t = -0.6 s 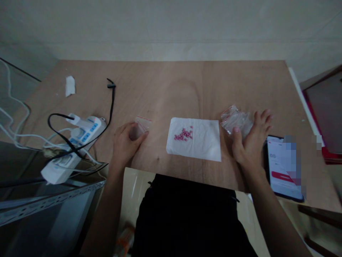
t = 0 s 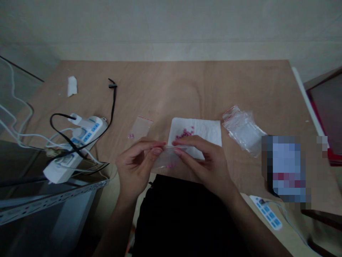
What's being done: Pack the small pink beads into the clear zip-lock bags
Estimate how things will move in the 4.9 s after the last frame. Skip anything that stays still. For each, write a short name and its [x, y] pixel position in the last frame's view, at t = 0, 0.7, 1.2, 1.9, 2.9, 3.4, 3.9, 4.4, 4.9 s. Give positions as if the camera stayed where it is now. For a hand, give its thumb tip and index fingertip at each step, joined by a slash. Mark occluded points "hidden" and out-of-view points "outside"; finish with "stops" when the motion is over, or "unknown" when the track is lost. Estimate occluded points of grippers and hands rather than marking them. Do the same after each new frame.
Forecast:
clear zip-lock bag: [169, 158] [185, 151] [181, 155] [183, 157] [196, 168] [201, 165] [208, 162] [244, 127] hidden
left hand: [160, 144]/[161, 143] [179, 149]/[180, 152] [178, 151]/[181, 161] [183, 158]/[182, 169] [176, 157]/[172, 175] unknown
right hand: [180, 151]/[175, 142] [193, 159]/[181, 147] [190, 164]/[178, 153] [185, 161]/[178, 163] [188, 189]/[186, 153] unknown

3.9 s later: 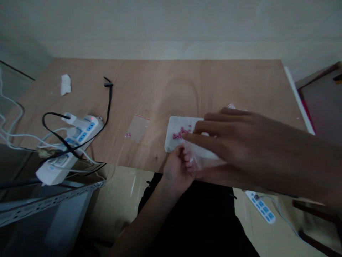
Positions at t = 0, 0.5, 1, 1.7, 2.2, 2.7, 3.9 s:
clear zip-lock bag: [204, 157] [237, 124] hidden hidden hidden hidden hidden
clear zip-lock bag: [137, 129] [137, 129] [137, 129] [137, 129] [144, 122] [170, 148] [189, 153]
left hand: [182, 136]/[182, 155] [195, 124]/[190, 128] [186, 123]/[180, 120] [147, 124]/[142, 119] [145, 124]/[146, 125] [156, 138]/[159, 141] [189, 151]/[190, 159]
right hand: [204, 178]/[196, 144] [229, 121]/[247, 109] [222, 124]/[245, 113] [230, 123]/[253, 113] [232, 125]/[252, 111] [181, 152]/[177, 150] [192, 160]/[180, 156]

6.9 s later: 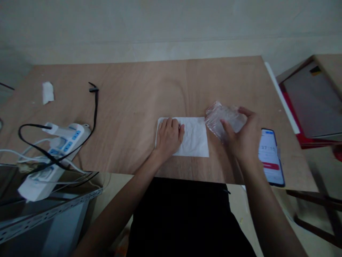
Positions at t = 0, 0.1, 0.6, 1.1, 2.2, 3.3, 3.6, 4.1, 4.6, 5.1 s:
stack of clear zip-lock bags: [219, 123] [219, 123] [220, 116] [221, 108] [258, 112] [226, 144] [200, 147] [160, 151] [121, 135] [118, 133]
left hand: [183, 125]/[179, 129] [183, 126]/[179, 129] [179, 125]/[176, 123] [168, 131]/[168, 128] [182, 133]/[176, 123] [208, 174]/[237, 169] [211, 205]/[217, 179] [159, 161]/[152, 151] [127, 133]/[113, 123] [117, 134]/[118, 131]
right hand: [223, 120]/[236, 109] [216, 125]/[227, 113] [221, 127]/[227, 117] [223, 118]/[226, 115] [241, 119]/[242, 115] [225, 143]/[221, 141] [207, 158]/[192, 155] [165, 155]/[155, 154] [145, 163]/[149, 150] [153, 167]/[148, 159]

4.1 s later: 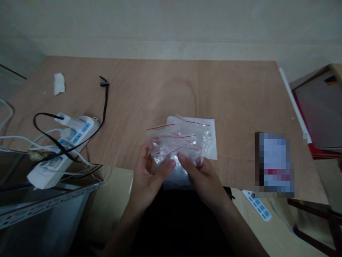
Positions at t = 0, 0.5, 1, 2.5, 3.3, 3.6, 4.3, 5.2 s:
stack of clear zip-lock bags: [178, 148] [130, 130] stops
clear zip-lock bag: hidden hidden hidden [169, 162] [162, 168] [164, 170] [167, 165] [179, 165]
left hand: [171, 159]/[164, 149] [136, 129]/[123, 118] [127, 129]/[128, 126] [172, 167]/[173, 148] [179, 172]/[170, 161] [179, 174]/[172, 164] [182, 170]/[172, 158] [189, 171]/[179, 146]
right hand: [179, 153]/[168, 151] [155, 160]/[158, 147] [164, 165]/[159, 157] [170, 160]/[165, 161] [194, 130]/[186, 126] [189, 129]/[183, 132] [190, 126]/[187, 129] [189, 165]/[187, 166]

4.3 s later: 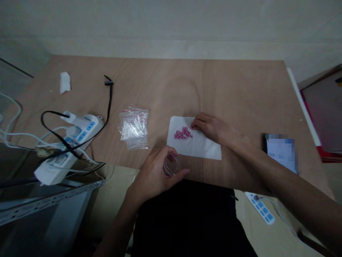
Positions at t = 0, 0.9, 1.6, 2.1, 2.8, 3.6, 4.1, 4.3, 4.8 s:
clear zip-lock bag: [171, 164] [184, 166] [194, 153] [193, 156] [197, 160] [199, 164] [239, 135] [235, 131] [235, 131]
left hand: [187, 170]/[177, 158] [195, 171]/[184, 146] [184, 151]/[184, 151] [187, 156]/[187, 155] [195, 161]/[194, 161] [199, 164]/[201, 164] [147, 122]/[119, 113] [144, 118]/[125, 112] [163, 149]/[150, 133]
right hand: [195, 126]/[191, 129] [195, 165]/[193, 166] [207, 147]/[205, 153] [200, 155]/[201, 158] [196, 160]/[196, 162] [204, 161]/[200, 164] [247, 123]/[254, 115] [251, 121]/[266, 110] [205, 136]/[200, 133]

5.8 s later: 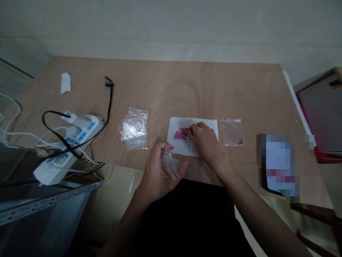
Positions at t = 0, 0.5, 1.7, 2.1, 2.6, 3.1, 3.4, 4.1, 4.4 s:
clear zip-lock bag: [170, 163] [173, 159] [177, 155] [179, 158] [179, 159] [182, 165] [185, 168] [180, 157] [184, 152]
left hand: [183, 162]/[172, 151] [190, 165]/[174, 148] [193, 162]/[179, 143] [194, 166]/[185, 142] [194, 166]/[183, 146] [202, 174]/[188, 154] [200, 170]/[190, 152] [195, 157]/[182, 146] [200, 155]/[189, 140]
right hand: [192, 130]/[188, 133] [194, 129]/[193, 130] [189, 141]/[185, 141] [180, 159]/[175, 158] [179, 161]/[174, 158] [183, 165]/[183, 168] [186, 164]/[184, 166] [196, 131]/[194, 131] [188, 155]/[185, 155]

